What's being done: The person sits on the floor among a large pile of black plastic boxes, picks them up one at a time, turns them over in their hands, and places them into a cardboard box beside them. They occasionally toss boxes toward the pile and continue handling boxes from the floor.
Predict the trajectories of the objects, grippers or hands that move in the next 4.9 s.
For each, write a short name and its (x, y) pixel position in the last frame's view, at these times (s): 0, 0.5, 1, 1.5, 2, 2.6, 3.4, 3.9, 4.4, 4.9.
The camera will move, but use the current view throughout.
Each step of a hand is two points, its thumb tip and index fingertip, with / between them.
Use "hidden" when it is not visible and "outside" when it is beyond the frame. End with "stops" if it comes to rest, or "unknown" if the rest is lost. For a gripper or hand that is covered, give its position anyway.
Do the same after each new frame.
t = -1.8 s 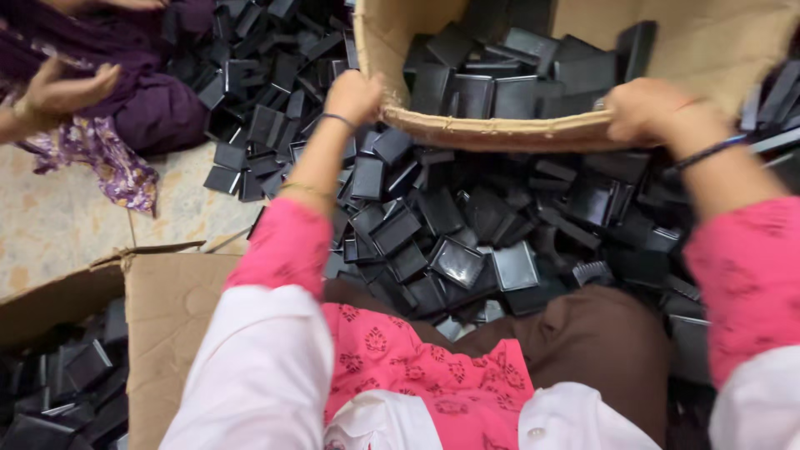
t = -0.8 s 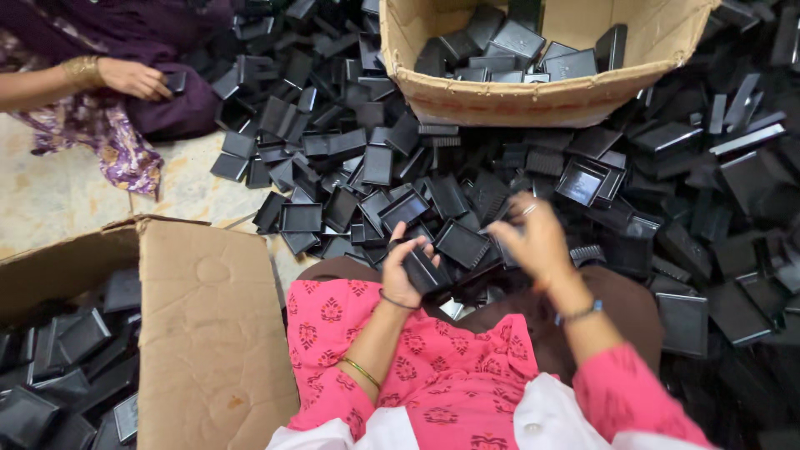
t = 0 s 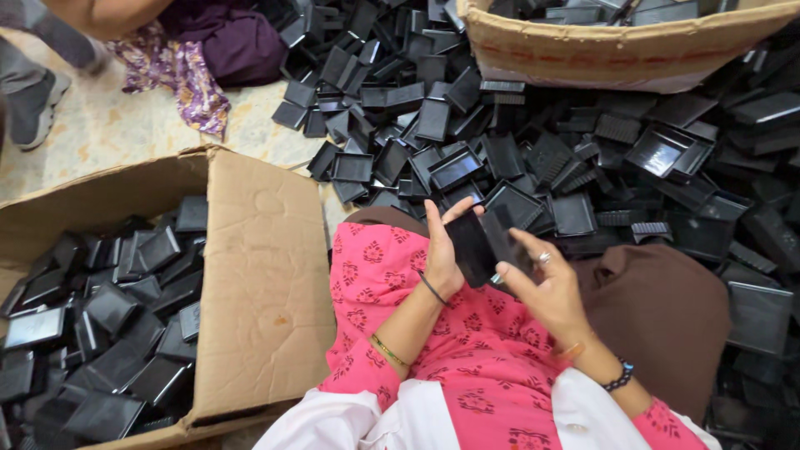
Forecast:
black plastic case: (478, 246) (473, 259) (596, 11) hidden hidden hidden hidden hidden hidden hidden
black plastic case: hidden hidden hidden (475, 228) (509, 203) (484, 216) outside hidden hidden hidden
black plastic case: hidden hidden hidden hidden hidden hidden hidden (481, 231) (492, 195) (475, 210)
left hand: (441, 207)/(477, 207) (472, 241)/(470, 220) (423, 178)/(436, 166) (470, 197)/(459, 186) (481, 187)/(483, 194) (445, 177)/(484, 178) (417, 165)/(434, 163) (476, 184)/(469, 180) (462, 175)/(470, 183) (435, 172)/(476, 176)
right hand: (501, 271)/(514, 234) (487, 286)/(492, 254) (525, 142)/(534, 139) (490, 219)/(494, 218) (522, 209)/(536, 195) (472, 231)/(492, 198) (527, 115)/(527, 121) (485, 212)/(483, 211) (497, 189)/(501, 176) (471, 223)/(484, 195)

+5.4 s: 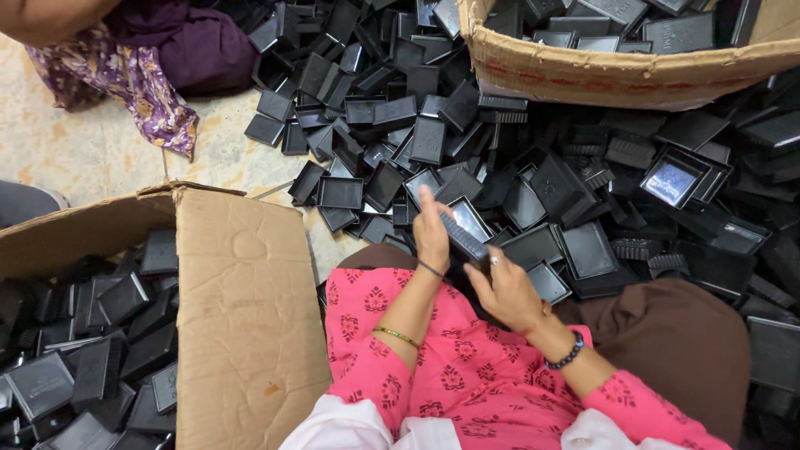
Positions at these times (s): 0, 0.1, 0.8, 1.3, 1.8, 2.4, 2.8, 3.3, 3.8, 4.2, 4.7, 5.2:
black plastic case: (462, 240) (466, 245) (569, 136) (678, 21) (678, 21) (678, 21) (678, 21) hidden hidden hidden hidden hidden
black plastic case: hidden hidden (464, 234) (490, 222) (473, 228) (471, 230) outside hidden hidden hidden hidden hidden
black plastic case: hidden hidden hidden hidden hidden hidden hidden (526, 209) (539, 215) (477, 225) (468, 225) (527, 89)
left hand: (416, 193)/(451, 218) (422, 189)/(448, 218) (454, 198)/(448, 190) (470, 199)/(471, 206) (422, 187)/(467, 184) (474, 217)/(473, 188) (429, 184)/(448, 181) (493, 209)/(488, 199) (476, 201)/(480, 206) (428, 191)/(464, 189) (471, 205)/(467, 185) (423, 185)/(442, 179)
right hand: (466, 269)/(478, 247) (466, 259)/(481, 248) (487, 228)/(487, 225) (494, 205)/(498, 182) (469, 240)/(484, 207) (492, 242)/(484, 233) (568, 104)/(567, 112) (528, 231)/(542, 207) (545, 231)/(553, 214) (480, 245)/(491, 217) (481, 245)/(487, 218) (542, 147)/(540, 152)

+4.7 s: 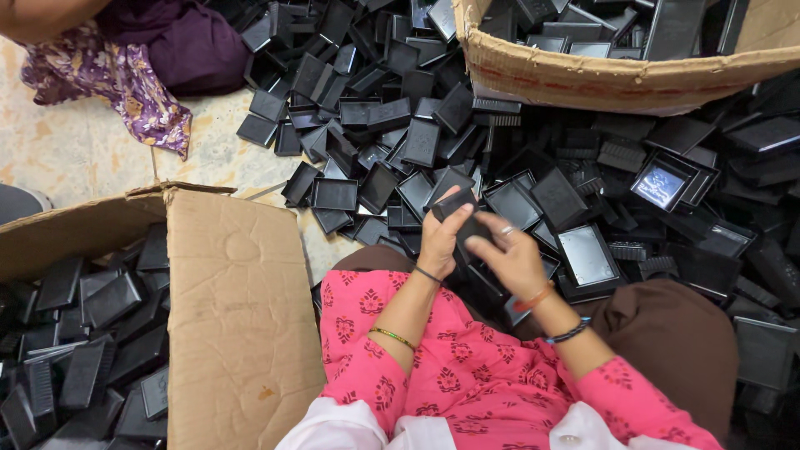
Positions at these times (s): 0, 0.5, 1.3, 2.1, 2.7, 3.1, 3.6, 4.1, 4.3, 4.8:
black plastic case: (462, 225) (520, 91) hidden hidden hidden hidden hidden hidden hidden hidden
black plastic case: hidden hidden (455, 236) (470, 232) (469, 239) hidden hidden hidden hidden hidden
black plastic case: hidden hidden hidden hidden hidden hidden (352, 275) (430, 247) (472, 233) (482, 270)
left hand: (466, 206)/(462, 185) (418, 186)/(436, 179) (440, 192)/(445, 193) (421, 189)/(464, 190) (472, 216)/(472, 190) (313, 245)/(306, 236) (365, 283)/(336, 263) (429, 270)/(440, 250) (462, 239)/(467, 217) (426, 235)/(483, 214)
right hand: (475, 245)/(481, 219) (535, 148)/(533, 153) (499, 222)/(506, 214) (476, 249)/(486, 218) (489, 243)/(486, 234) (473, 171)/(473, 166) (395, 260)/(388, 254) (494, 238)/(489, 235) (577, 230)/(563, 213) (610, 300)/(627, 280)

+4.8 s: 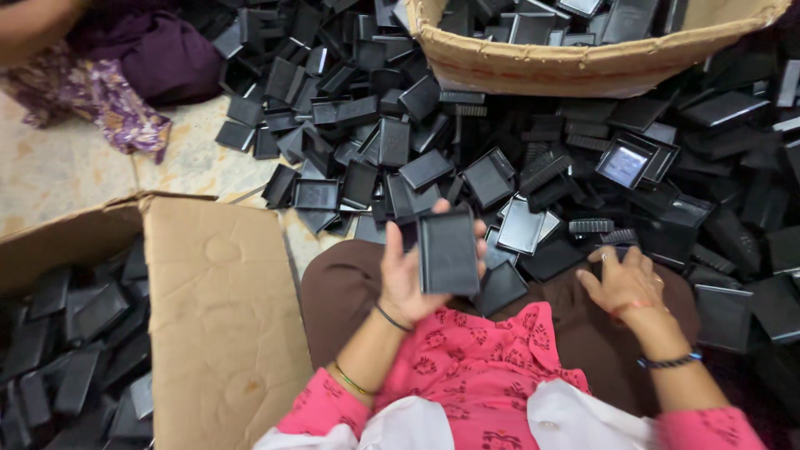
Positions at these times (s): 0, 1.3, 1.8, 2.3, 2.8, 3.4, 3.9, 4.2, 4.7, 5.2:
black plastic case: (448, 252) (454, 296) hidden hidden hidden hidden hidden hidden hidden hidden
black plastic case: hidden hidden hidden (428, 237) (450, 231) (446, 260) hidden hidden hidden hidden
black plastic case: hidden hidden hidden hidden hidden hidden hidden (449, 230) (450, 255) (449, 233)
left hand: (392, 223)/(447, 200) (461, 286)/(455, 255) (385, 200)/(399, 192) (410, 203)/(403, 190) (404, 204)/(443, 202) (401, 207)/(422, 222) (389, 202)/(413, 209) (441, 208)/(440, 203) (447, 210)/(454, 215) (395, 204)/(435, 194)
right hand: (583, 276)/(599, 256) (479, 312)/(474, 292) (496, 184)/(520, 180) (448, 279)/(457, 258) (458, 247)/(466, 222) (453, 270)/(462, 255) (467, 221)/(462, 210) (471, 256)/(469, 235) (495, 244)/(500, 229) (451, 259)/(461, 227)

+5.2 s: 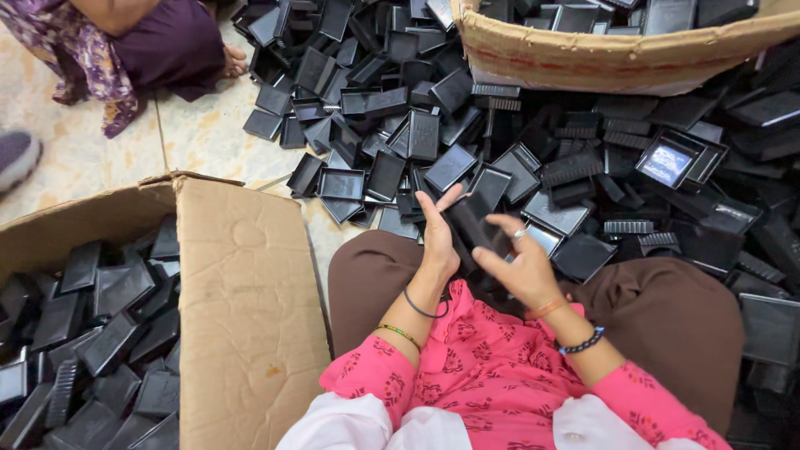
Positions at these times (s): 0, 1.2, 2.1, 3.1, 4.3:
black plastic case: hidden (487, 190) hidden (486, 228) (490, 153)
left hand: (423, 197)/(463, 188) (455, 198)/(434, 185) (499, 252)/(484, 223) (460, 205)/(471, 188) (446, 182)/(458, 164)
right hand: (479, 254)/(490, 222) (492, 216)/(489, 205) (468, 264)/(463, 241) (478, 241)/(492, 211) (515, 204)/(524, 195)

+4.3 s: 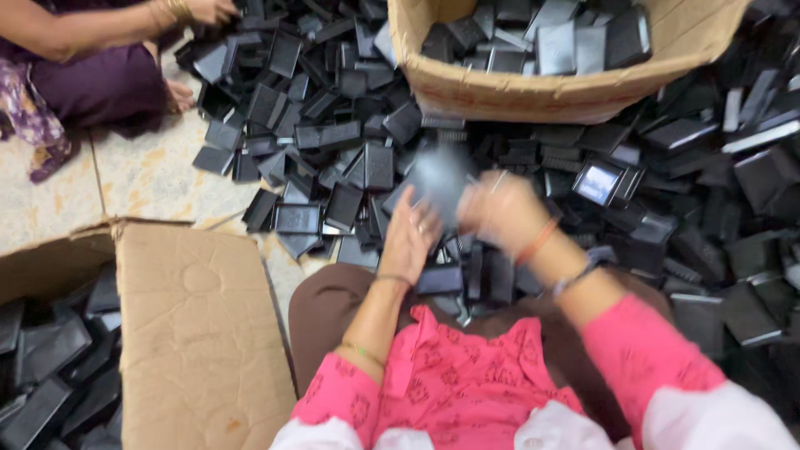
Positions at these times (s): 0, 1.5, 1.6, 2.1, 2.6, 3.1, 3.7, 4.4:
black plastic case: hidden (463, 255) (453, 257) (429, 265) (530, 79) hidden hidden hidden
black plastic case: hidden hidden hidden hidden hidden hidden (432, 257) (445, 282)
black plastic case lid: hidden hidden hidden hidden hidden (516, 214) (516, 197) (496, 230)
left hand: (401, 210)/(412, 191) (453, 226)/(461, 235) (426, 222)/(448, 238) (394, 224)/(429, 235) (373, 202)/(406, 210) (425, 211)/(437, 228) (424, 227)/(419, 220) (452, 235)/(459, 243)
right hand: (466, 227)/(474, 219) (459, 273)/(474, 239) (450, 272)/(463, 240) (434, 291)/(441, 257) (516, 149)/(507, 161) (508, 280)/(518, 248) (508, 223)/(507, 211) (513, 238)/(526, 218)

